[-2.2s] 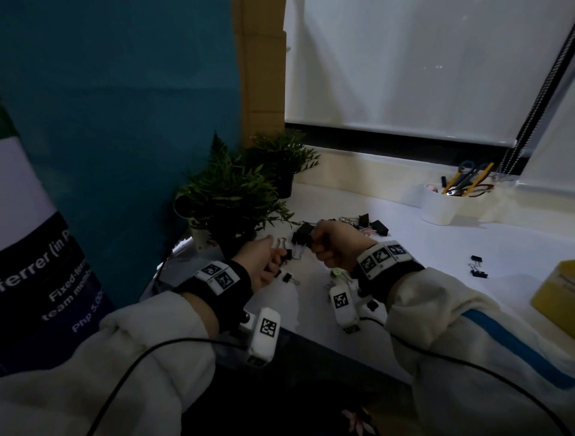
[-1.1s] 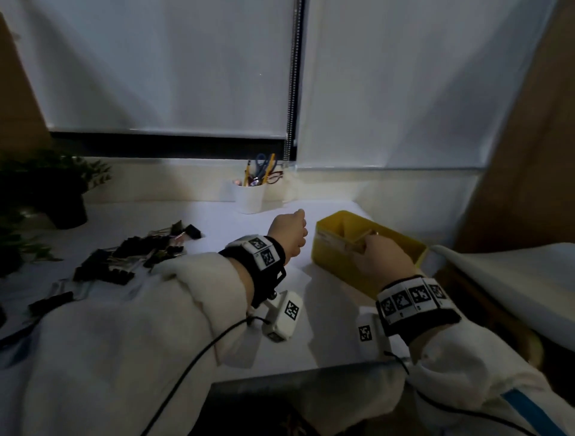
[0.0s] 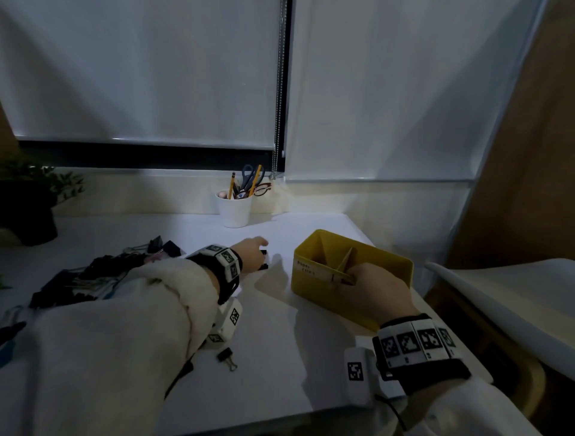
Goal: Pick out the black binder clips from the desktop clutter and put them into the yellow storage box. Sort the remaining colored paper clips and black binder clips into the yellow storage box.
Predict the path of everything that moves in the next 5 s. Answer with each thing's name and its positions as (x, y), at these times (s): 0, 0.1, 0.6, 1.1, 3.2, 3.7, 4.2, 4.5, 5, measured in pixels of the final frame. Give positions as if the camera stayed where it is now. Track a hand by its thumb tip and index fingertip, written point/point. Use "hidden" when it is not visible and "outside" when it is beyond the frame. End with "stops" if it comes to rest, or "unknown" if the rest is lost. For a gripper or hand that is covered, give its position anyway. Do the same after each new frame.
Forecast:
yellow storage box: (349, 277) (348, 276) (343, 280) (326, 275) stops
large black binder clip: hidden hidden hidden hidden hidden (135, 299) (131, 301) (119, 319) (155, 300)
left hand: (260, 255)/(265, 241) (264, 262)/(262, 243) (258, 284)/(258, 278) (197, 283)/(196, 281) (206, 269)/(190, 265) unknown
right hand: (335, 281)/(347, 293) (334, 279)/(345, 291) (323, 267)/(334, 272) (210, 391)/(217, 358) (218, 267)/(219, 265) (144, 249)/(138, 244) (124, 289)/(131, 284) (125, 317)/(115, 299) (182, 306)/(165, 300)

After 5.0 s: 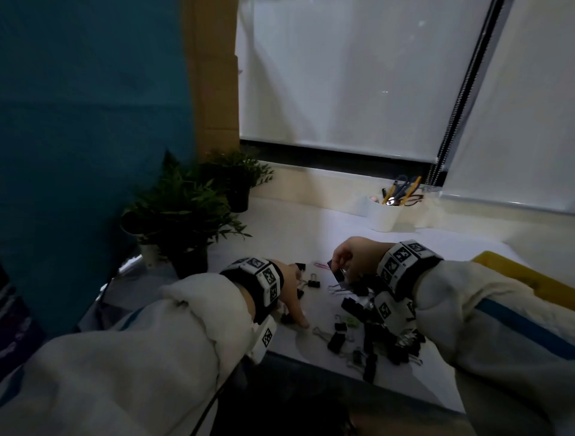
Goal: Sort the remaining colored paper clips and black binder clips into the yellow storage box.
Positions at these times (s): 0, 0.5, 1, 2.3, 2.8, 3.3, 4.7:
large black binder clip: (337, 271) (366, 281) (369, 264) stops
black binder clip: (369, 372) (369, 372) (369, 372) (361, 353) (361, 301) (363, 298) (366, 299)
left hand: (306, 322)/(298, 277) (356, 286)/(339, 267) (345, 336)/(351, 271) (326, 258)/(322, 259) (329, 247)/(339, 250) (356, 306)/(339, 287) (340, 264)/(334, 257)
right hand: (350, 283)/(338, 275) (372, 294)/(379, 273) (373, 370)/(350, 291) (359, 361)/(343, 337) (366, 315)/(358, 305) (360, 301)/(360, 289) (364, 296)/(363, 293)

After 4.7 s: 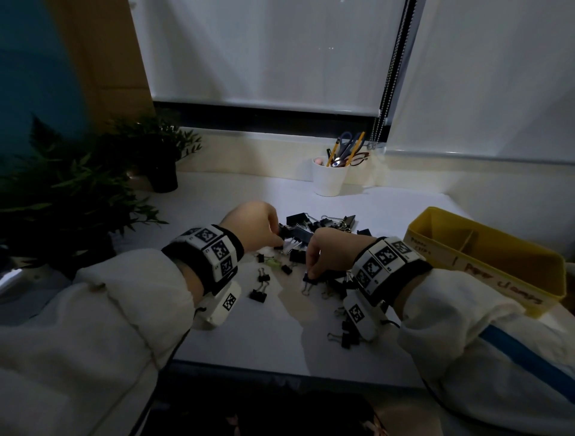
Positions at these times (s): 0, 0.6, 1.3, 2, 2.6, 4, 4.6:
left hand: (281, 242)/(275, 234) (278, 267)/(272, 264) (292, 238)/(296, 228) (331, 237)/(326, 242) (335, 216)/(329, 224) (338, 216)/(334, 220) (321, 192)/(330, 218)
right hand: (310, 273)/(309, 270) (319, 262)/(320, 263) (332, 266)/(342, 268) (344, 244)/(346, 236) (344, 220)/(349, 224) (340, 227)/(343, 229) (338, 213)/(332, 211)

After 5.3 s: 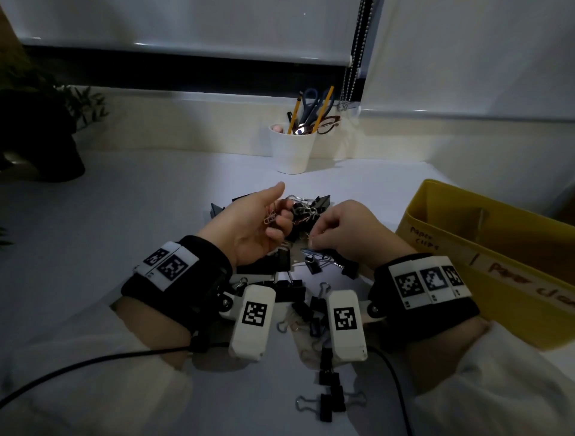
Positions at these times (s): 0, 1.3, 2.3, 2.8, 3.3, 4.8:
left hand: (283, 182)/(291, 206) (273, 222)/(276, 222) (308, 244)/(286, 232) (271, 214)/(243, 205) (301, 244)/(293, 232) (259, 227)/(247, 221)
right hand: (312, 247)/(313, 243) (323, 210)/(323, 209) (330, 215)/(320, 216) (328, 225)/(312, 221) (320, 228)/(314, 224) (273, 235)/(290, 224)

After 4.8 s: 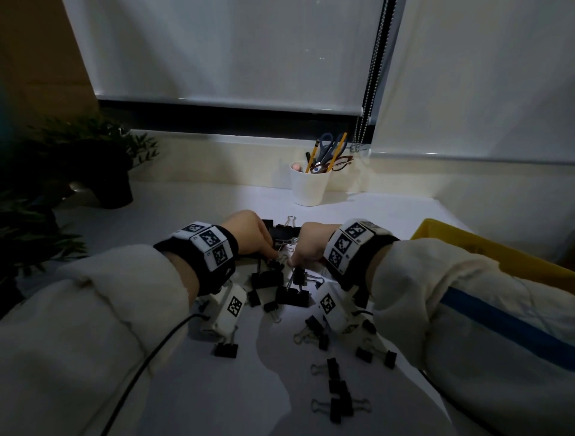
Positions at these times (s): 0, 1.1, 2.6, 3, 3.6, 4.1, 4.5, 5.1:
left hand: (280, 254)/(269, 248) (264, 234)/(259, 243) (262, 251)/(255, 246) (269, 251)/(251, 249) (253, 225)/(256, 228) (242, 207)/(249, 209) (246, 250)/(245, 247) (247, 260)/(239, 251)
right hand: (291, 261)/(307, 252) (299, 238)/(300, 235) (316, 243)/(324, 241) (280, 252)/(284, 246) (284, 253)/(292, 250) (282, 198)/(294, 188) (280, 251)/(268, 244) (267, 237)/(277, 229)

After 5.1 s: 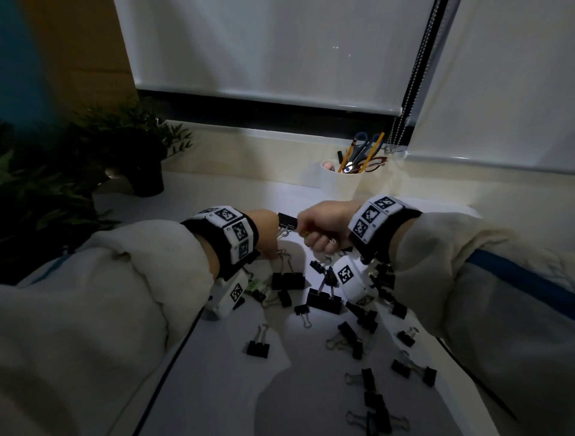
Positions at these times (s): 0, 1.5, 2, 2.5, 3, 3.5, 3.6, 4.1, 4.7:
yellow storage box: (550, 263) (550, 263) (550, 263) (547, 320) outside outside stops
bunch of colored paper clips: hidden (314, 232) (413, 221) (486, 216) hidden hidden hidden hidden hidden
black binder clip: hidden hidden hidden hidden hidden (403, 269) (403, 269) (375, 239) (376, 241)
left hand: (276, 257)/(268, 248) (305, 202)/(329, 220) (421, 209)/(439, 213) (487, 190)/(499, 209) (549, 236)/(531, 260) (390, 261)/(402, 247) (377, 270)/(390, 252) (330, 259)/(354, 248) (352, 270)/(345, 257)
right hand: (299, 236)/(310, 228) (344, 192)/(349, 184) (447, 197)/(420, 194) (519, 264)/(525, 267) (506, 287)/(492, 292) (488, 248)/(497, 256) (446, 245)/(446, 248) (380, 263)/(379, 258) (381, 290)/(379, 280)

